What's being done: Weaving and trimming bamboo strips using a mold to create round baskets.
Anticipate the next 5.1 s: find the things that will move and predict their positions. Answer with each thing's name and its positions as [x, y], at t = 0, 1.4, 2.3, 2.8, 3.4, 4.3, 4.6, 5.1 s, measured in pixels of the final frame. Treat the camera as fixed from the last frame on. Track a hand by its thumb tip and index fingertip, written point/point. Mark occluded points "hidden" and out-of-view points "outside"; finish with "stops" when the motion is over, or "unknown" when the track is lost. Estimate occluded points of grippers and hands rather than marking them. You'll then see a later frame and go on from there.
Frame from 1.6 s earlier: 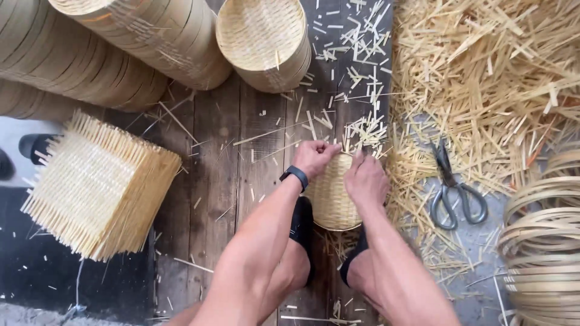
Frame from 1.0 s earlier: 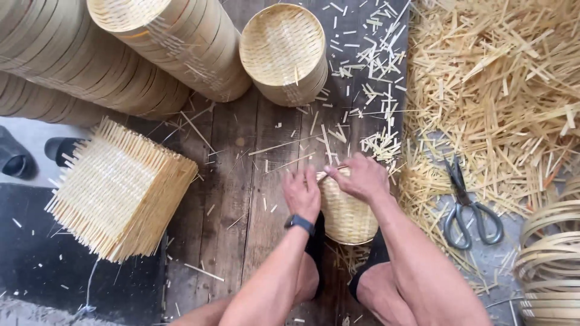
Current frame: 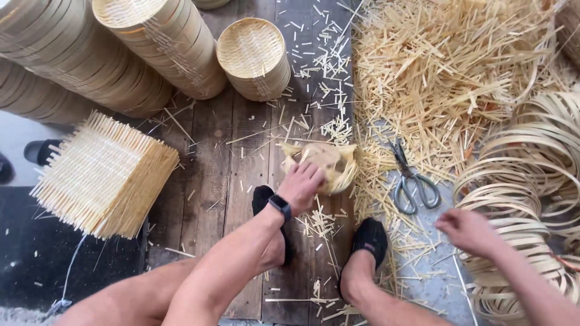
round woven bamboo basket: [322, 168] [324, 192] [323, 188] [324, 189] [326, 192] [325, 195] [321, 192] [321, 192]
round wooden mold: [319, 163] [327, 190] [326, 188] [326, 189] [328, 191] [326, 195] [322, 190] [323, 191]
large metal scissors: [409, 177] [373, 196] [374, 192] [374, 192] [364, 186] [362, 190] [374, 200] [369, 196]
left hand: [309, 189]/[319, 181] [338, 209]/[326, 171] [344, 214]/[329, 171] [332, 210]/[327, 170] [339, 207]/[317, 171] [333, 213]/[338, 183] [336, 205]/[320, 170] [337, 209]/[329, 173]
right hand: [436, 225]/[441, 224] [383, 204]/[389, 203] [384, 199]/[391, 196] [385, 199]/[392, 196] [377, 203]/[385, 188] [372, 201]/[385, 193] [382, 204]/[389, 197] [379, 200]/[387, 192]

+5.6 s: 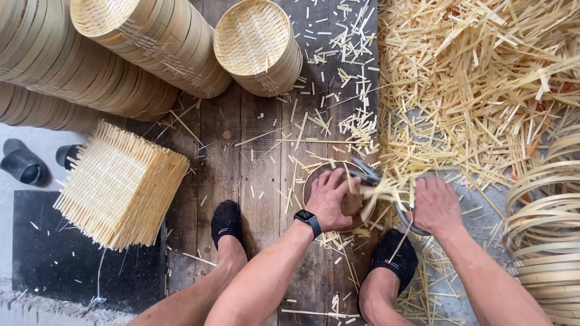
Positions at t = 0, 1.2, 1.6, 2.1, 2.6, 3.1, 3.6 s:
round woven bamboo basket: [338, 197] [353, 208] [344, 207] [346, 188] [333, 188] [347, 193] [371, 187]
round wooden mold: [339, 197] [353, 211] [345, 207] [345, 185] [334, 186] [353, 195] [377, 205]
large metal scissors: [388, 189] [466, 182] stops
left hand: [349, 219]/[355, 177] [360, 173]/[353, 167] [316, 193]/[315, 192] [320, 203]/[326, 202] [307, 198]/[311, 198] [320, 196]/[322, 188] [355, 188]/[356, 180]
right hand: [403, 201]/[422, 187] [379, 199]/[386, 197] [376, 214]/[379, 211] [372, 214]/[369, 216] outside [576, 250]/outside [359, 208]/[393, 190]

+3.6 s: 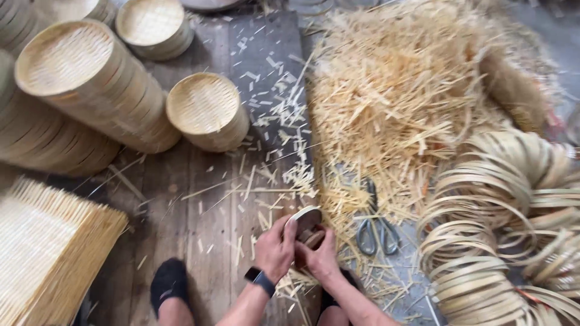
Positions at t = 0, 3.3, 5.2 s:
round wooden mold: [309, 237] [389, 234] [336, 231]
left hand: [291, 222]/[290, 217] [272, 186]/[265, 189] unknown
right hand: [295, 243]/[320, 225] [374, 235]/[385, 216] outside

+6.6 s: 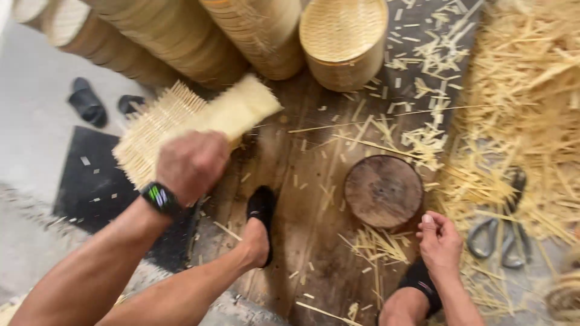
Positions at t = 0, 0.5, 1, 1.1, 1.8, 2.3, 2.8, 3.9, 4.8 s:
square woven bamboo mat: [222, 116] [383, 201] [375, 201] [376, 201] [383, 190] [390, 181] [389, 182] [383, 190] [383, 190]
thin bamboo hoop: hidden hidden hidden hidden hidden outside outside [427, 256] [419, 277]
left hand: [252, 175]/[255, 166] [348, 204]/[337, 179] [337, 191]/[326, 181] [343, 193]/[330, 170] [364, 223]/[395, 199] [370, 224]/[398, 195] [369, 224]/[398, 193] [412, 195]/[422, 189] [389, 173]/[388, 215]
right hand: [427, 218]/[424, 216] [408, 216]/[410, 210] [404, 215]/[409, 214] [405, 215]/[411, 214] outside outside outside [473, 290]/[481, 261] [400, 217]/[395, 209]

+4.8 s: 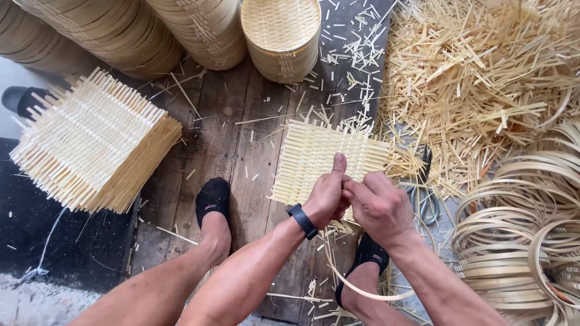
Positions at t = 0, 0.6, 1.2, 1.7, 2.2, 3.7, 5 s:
square woven bamboo mat: [331, 168] [331, 168] [331, 168] [331, 168] [331, 168] [327, 180] [323, 181]
thin bamboo hoop: [376, 245] [354, 189] [346, 190] [329, 174] [327, 176] [323, 186] [320, 186]
left hand: [337, 155]/[342, 195] [320, 145]/[323, 162] [315, 149]/[304, 165] [297, 161]/[293, 154] [292, 169]/[289, 163] [300, 154]/[299, 149] [319, 147]/[316, 148]
right hand: [353, 193]/[348, 186] [406, 165]/[390, 173] [395, 162]/[397, 187] [363, 178]/[369, 173] [359, 180]/[364, 177] [329, 190]/[337, 170] [352, 143]/[343, 145]

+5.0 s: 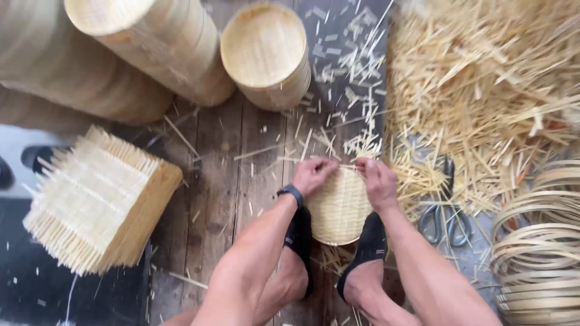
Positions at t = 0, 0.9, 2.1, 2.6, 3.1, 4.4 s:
round wooden mold: hidden [335, 197] [358, 214] [357, 217] [355, 212] [361, 215]
large metal scissors: [445, 205] [453, 206] [418, 217] [408, 210] [410, 215] [409, 211]
square woven bamboo mat: [339, 204] [338, 205] [359, 217] [358, 222] [352, 213] [357, 215]
thin bamboo hoop: [339, 205] [335, 199] [358, 215] [357, 219] [353, 213] [360, 215]
left hand: [336, 162]/[333, 161] [355, 208]/[311, 177] [371, 237]/[369, 194] [362, 245]/[380, 205] [370, 231]/[353, 189] [370, 243]/[369, 194]
right hand: [370, 157]/[362, 158] [430, 230]/[454, 220] [417, 228]/[432, 222] [408, 221]/[425, 214] [410, 227]/[423, 216] [411, 217]/[428, 207]

